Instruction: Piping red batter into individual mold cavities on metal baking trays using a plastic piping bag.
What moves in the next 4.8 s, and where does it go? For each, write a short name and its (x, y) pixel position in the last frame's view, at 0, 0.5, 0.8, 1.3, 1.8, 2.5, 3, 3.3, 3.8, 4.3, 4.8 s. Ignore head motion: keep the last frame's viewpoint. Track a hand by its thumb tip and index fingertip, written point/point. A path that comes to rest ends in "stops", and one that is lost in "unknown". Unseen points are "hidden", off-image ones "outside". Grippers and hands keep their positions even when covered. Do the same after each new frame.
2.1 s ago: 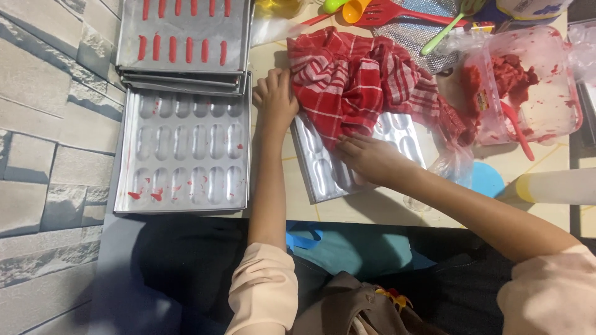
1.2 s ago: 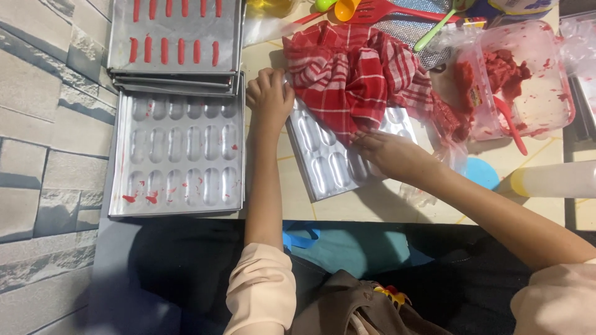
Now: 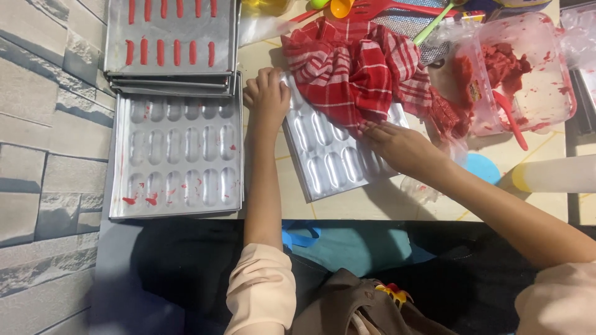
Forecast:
red checkered cloth: (354, 71) (353, 63) (355, 62) (361, 74) (362, 71) (364, 55) (372, 73) (372, 75) (371, 64) (375, 63) (379, 69)
left hand: (284, 83)/(283, 75) (284, 83)/(283, 73) (285, 83)/(281, 73) (286, 85)/(282, 73) (322, 111)/(318, 89) (323, 111)/(328, 91) (322, 112)/(329, 100) (323, 111)/(330, 101) (322, 111)/(330, 102) (322, 112)/(331, 98) (322, 112)/(332, 97)
right hand: (380, 145)/(367, 137) (367, 109)/(363, 107) (380, 116)/(375, 115) (390, 150)/(364, 139) (355, 134)/(350, 124) (379, 114)/(367, 91) (394, 145)/(378, 138) (393, 143)/(384, 141) (383, 108)/(381, 108) (403, 124)/(394, 121) (409, 128)/(401, 127)

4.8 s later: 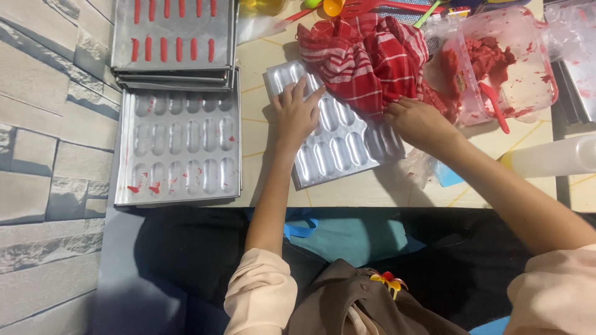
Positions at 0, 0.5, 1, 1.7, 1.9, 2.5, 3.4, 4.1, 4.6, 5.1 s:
red checkered cloth: (368, 61) (424, 20) (453, 34) (456, 26) (429, 39) (416, 52) (382, 65) (380, 64) (371, 77) (374, 83)
left hand: (315, 105)/(324, 90) (313, 105)/(321, 86) (311, 105)/(320, 88) (290, 86)/(282, 65) (294, 86)/(285, 63) (296, 88)/(290, 67) stops
right hand: (399, 118)/(391, 117) (463, 28)/(459, 24) (463, 64)/(449, 54) (418, 91)/(411, 81) (378, 126)/(366, 119) (386, 146)/(369, 124) (310, 161)/(297, 141) (313, 150)/(309, 138) (307, 184)/(297, 162) (301, 175)/(293, 154)

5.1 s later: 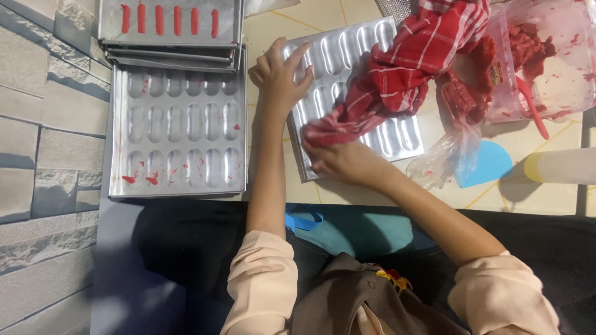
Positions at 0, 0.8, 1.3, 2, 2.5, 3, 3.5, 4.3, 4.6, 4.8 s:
red checkered cloth: (405, 70) (406, 69) (407, 70) (413, 65) (410, 68) (410, 64) (418, 58) (422, 60) (431, 54) (429, 62)
right hand: (316, 167)/(308, 144) (348, 169)/(340, 156) (342, 184)/(335, 164) (355, 152)/(351, 144) (364, 178)/(360, 162) (348, 166)/(345, 151) (363, 128)/(361, 124) (377, 138)/(371, 130) (396, 129)/(389, 120) (396, 160)/(391, 153)

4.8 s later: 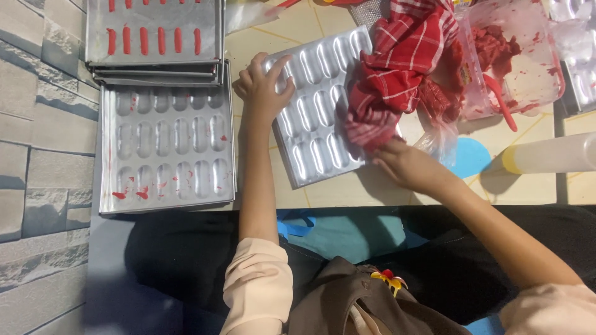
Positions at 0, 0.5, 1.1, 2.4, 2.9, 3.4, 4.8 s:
red checkered cloth: (402, 67) (400, 68) (403, 67) (410, 76) (410, 76) (410, 76) (415, 66)
right hand: (379, 161)/(375, 155) (376, 156)/(371, 146) (396, 163)/(391, 154) unknown

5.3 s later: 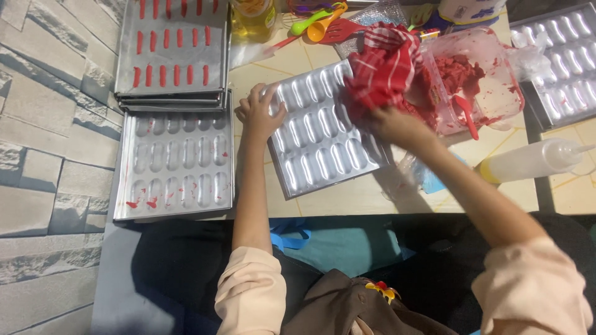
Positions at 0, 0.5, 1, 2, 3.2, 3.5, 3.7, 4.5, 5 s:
red checkered cloth: (382, 73) (395, 40) stops
metal mold baking tray: (325, 127) (324, 124) (317, 120) (296, 107) stops
plastic piping bag of red batter: (424, 119) (414, 116) (392, 141) (387, 135) (387, 131) (387, 131) (386, 133) (384, 128) (394, 182)
blue plastic dough scraper: (436, 177) (436, 177) (436, 177) (447, 186) (386, 167) (391, 162) (384, 166) (368, 154) (409, 168)
left hand: (285, 105)/(279, 84) (285, 103)/(279, 82) (281, 93)/(278, 72) (367, 173)/(390, 157) (370, 173)/(368, 179) (370, 178)/(371, 178) (367, 182)/(368, 182) (373, 176)/(372, 185) (367, 191)/(365, 173)
right hand: (387, 123)/(380, 128) (402, 112)/(413, 97) (378, 150)/(404, 131) (449, 209)/(442, 167) (397, 166)/(390, 159) (407, 161)/(395, 153) (407, 170)/(394, 160) (385, 146)/(378, 137) (407, 140)/(408, 122)

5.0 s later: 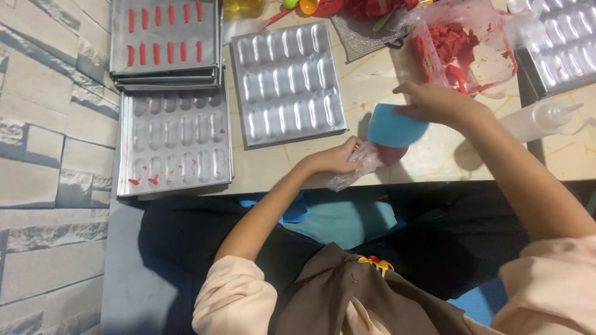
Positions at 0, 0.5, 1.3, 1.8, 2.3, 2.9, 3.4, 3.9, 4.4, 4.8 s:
plastic piping bag of red batter: (386, 152) (393, 139) (377, 89) (376, 91) (377, 95) (386, 91) (380, 85) (381, 79) (366, 108) (367, 96)
blue plastic dough scraper: (396, 126) (392, 151) (369, 100) (370, 115) (376, 106) (363, 104) (364, 104) (362, 98) (386, 92) (401, 69)
left hand: (362, 165)/(360, 147) (359, 169)/(367, 153) (361, 148)/(356, 146) (361, 137)/(359, 142) (359, 140)/(367, 136) (355, 121)/(353, 121) (356, 121)/(354, 126) (356, 121)/(356, 126) (348, 142)/(345, 135) (367, 116)/(369, 106)
right hand: (401, 112)/(401, 95) (401, 157)/(402, 140) (395, 111)/(363, 85) (391, 126)/(365, 112) (396, 115)/(375, 93) (385, 115)/(382, 111) (383, 116)/(371, 101) (382, 109)/(369, 96) (397, 100)/(402, 86) (418, 77)/(427, 72)

